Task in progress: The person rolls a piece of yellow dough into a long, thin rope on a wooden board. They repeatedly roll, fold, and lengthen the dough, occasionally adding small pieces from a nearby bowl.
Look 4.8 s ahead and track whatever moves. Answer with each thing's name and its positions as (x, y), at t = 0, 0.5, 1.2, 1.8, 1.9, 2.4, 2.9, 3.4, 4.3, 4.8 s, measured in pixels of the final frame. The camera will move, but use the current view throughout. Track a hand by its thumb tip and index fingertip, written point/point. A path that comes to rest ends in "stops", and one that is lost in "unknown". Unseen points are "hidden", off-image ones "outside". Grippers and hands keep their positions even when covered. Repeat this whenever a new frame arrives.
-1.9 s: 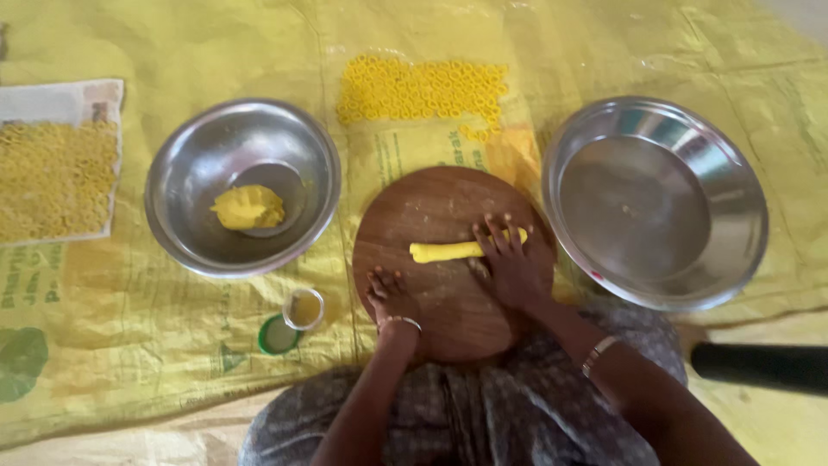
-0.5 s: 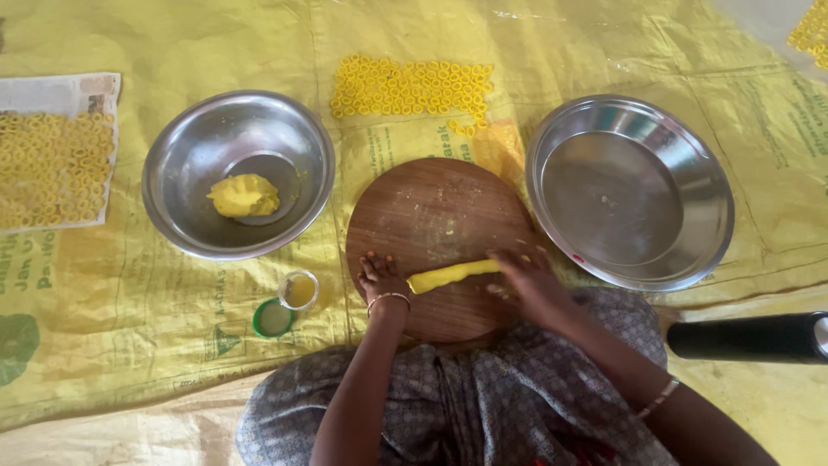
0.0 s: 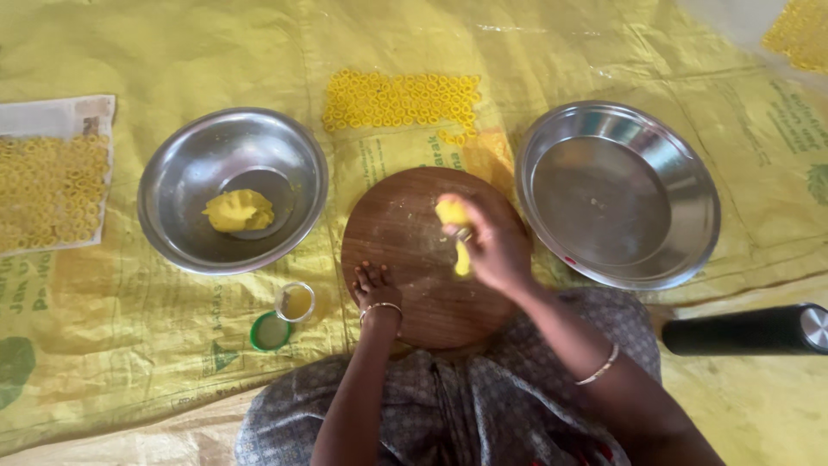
small piece of yellow dough: (457, 233) (435, 272) (434, 272) (426, 212) (425, 224) (463, 248) (458, 252) (457, 251) (467, 258) (421, 199)
left hand: (396, 333)/(381, 263) (395, 324)/(383, 261) (398, 288)/(385, 264) (399, 291)/(385, 267) (398, 299)/(384, 270) (395, 309)/(382, 266) (397, 300)/(380, 264) (396, 298)/(381, 265) (392, 300)/(382, 265) (405, 294)/(382, 270)
right hand: (458, 237)/(455, 215) (450, 272)/(440, 243) (453, 238)/(435, 196) (403, 214)/(410, 207) (408, 236)/(409, 214) (460, 266)/(457, 254) (460, 241)/(481, 220) (419, 277)/(434, 243) (461, 298)/(457, 265) (385, 169)/(388, 144)

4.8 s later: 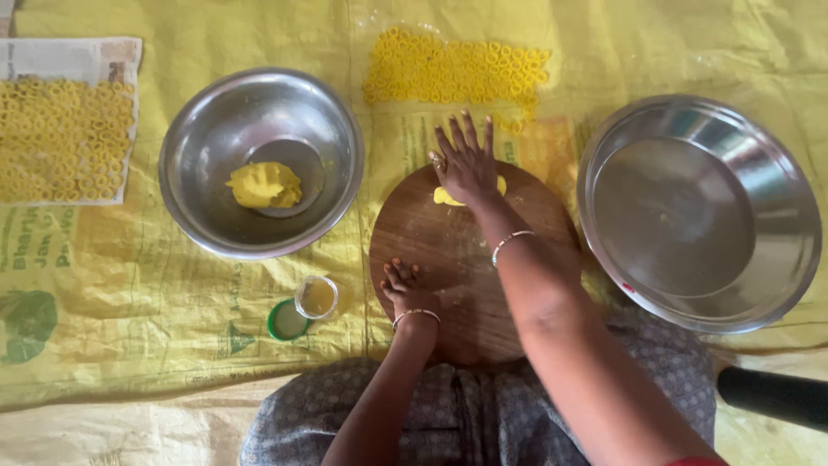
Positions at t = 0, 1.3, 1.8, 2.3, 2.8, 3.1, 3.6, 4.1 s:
small piece of yellow dough: (466, 193) (492, 281) (569, 274) (562, 283) (554, 266) (558, 259) stops
green plastic lid: (288, 320) (296, 319) (260, 313) (211, 304) (439, 267) (478, 284) (501, 203) (484, 279)
left hand: (434, 293)/(412, 263) (309, 340)/(280, 284) (292, 318)/(276, 292) (244, 314)/(183, 291) (450, 289)/(437, 244) (484, 320)/(463, 249) (407, 300)/(380, 253) (401, 284)/(392, 246)
right hand: (430, 156)/(437, 127) (478, 301)/(478, 263) (560, 271)/(572, 241) (562, 305)/(541, 272) (535, 285)/(516, 249) (478, 295)/(466, 262) (519, 212)/(506, 194) (495, 278)/(497, 272)

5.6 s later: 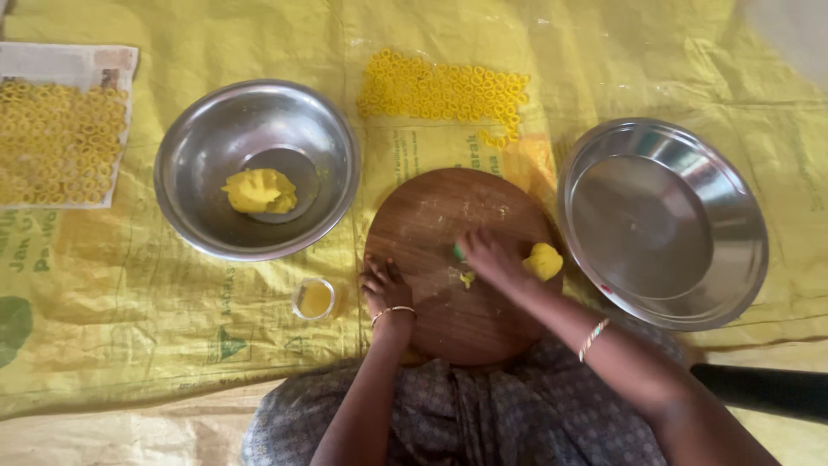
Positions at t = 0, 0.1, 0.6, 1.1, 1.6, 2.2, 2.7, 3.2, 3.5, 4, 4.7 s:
green plastic lid: (462, 251) (480, 203) (479, 210) (478, 217) (466, 234) (451, 255) (448, 255) (451, 249) (439, 201) hidden hidden
left hand: (395, 280)/(388, 253) (395, 278)/(388, 252) (398, 284)/(388, 251) (400, 294)/(388, 253) (398, 283)/(389, 250) (404, 298)/(386, 255) (405, 298)/(388, 254) (406, 293)/(388, 253) (398, 287)/(388, 253) (399, 280)/(390, 250) (402, 291)/(386, 248)
right hand: (473, 246)/(473, 228) (493, 206)/(482, 187) (496, 209)/(487, 195) (486, 221)/(482, 208) (486, 231)/(478, 218) (470, 258)/(458, 248) (469, 264)/(455, 249) (472, 258)/(453, 245) (453, 213)/(441, 192) (488, 286)/(466, 267) (496, 254)/(487, 243)

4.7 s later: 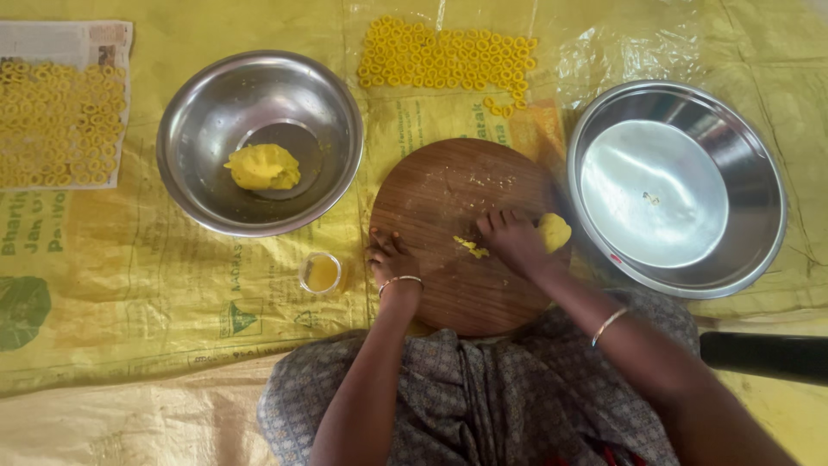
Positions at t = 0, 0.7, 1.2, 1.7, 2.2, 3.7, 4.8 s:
left hand: (406, 272)/(390, 229) (407, 280)/(390, 231) (406, 280)/(391, 232) (408, 278)/(391, 232) (414, 288)/(391, 233) (411, 285)/(392, 233) (405, 272)/(392, 234)
right hand: (500, 233)/(491, 222) (506, 220)/(494, 207) (494, 233)/(489, 221) (466, 209)/(467, 197) (475, 201)/(467, 185) (476, 202)/(460, 194) (468, 221)/(459, 208)

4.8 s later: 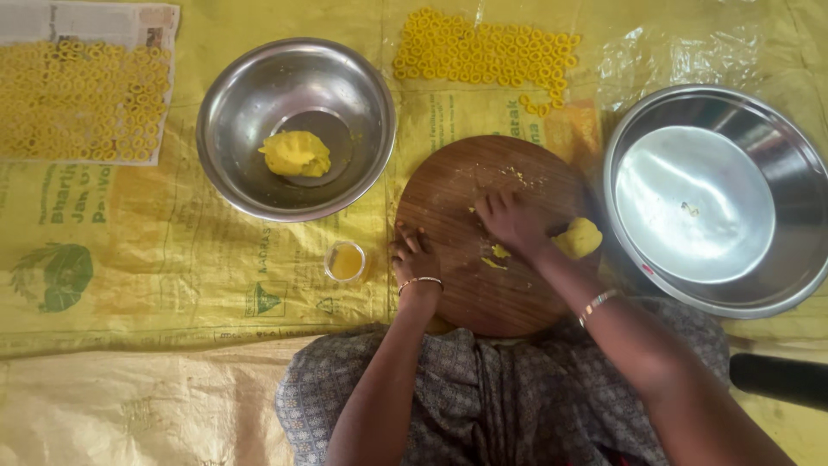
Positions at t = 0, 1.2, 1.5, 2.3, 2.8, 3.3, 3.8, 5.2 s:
left hand: (427, 267)/(417, 228) (428, 274)/(417, 226) (442, 273)/(418, 229) (431, 260)/(418, 227) (428, 260)/(418, 228) (429, 267)/(419, 228) (449, 265)/(420, 228) (434, 269)/(420, 227)
right hand: (495, 220)/(486, 206) (494, 270)/(474, 246) (494, 221)/(486, 209) (472, 239)/(465, 222) (486, 222)/(476, 208) (469, 215)/(469, 201) (468, 212)/(466, 204) (490, 243)/(473, 220)

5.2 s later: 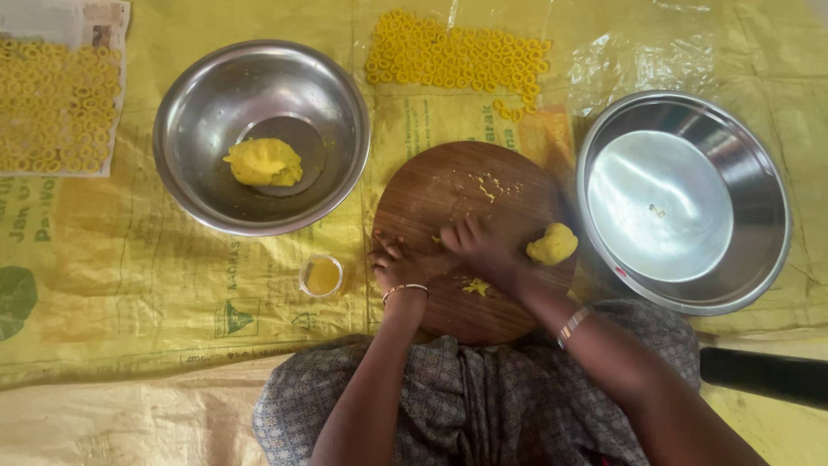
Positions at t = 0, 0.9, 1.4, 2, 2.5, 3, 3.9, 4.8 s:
green plastic lid: hidden (465, 213) (474, 221) hidden hidden hidden hidden (522, 161)
right hand: (469, 250)/(451, 227) (477, 210)/(472, 202) (486, 219)/(481, 208) (529, 205)/(523, 187) (523, 212)/(520, 204) (522, 208)/(517, 198) (531, 273)/(534, 258) (534, 179)/(528, 154)

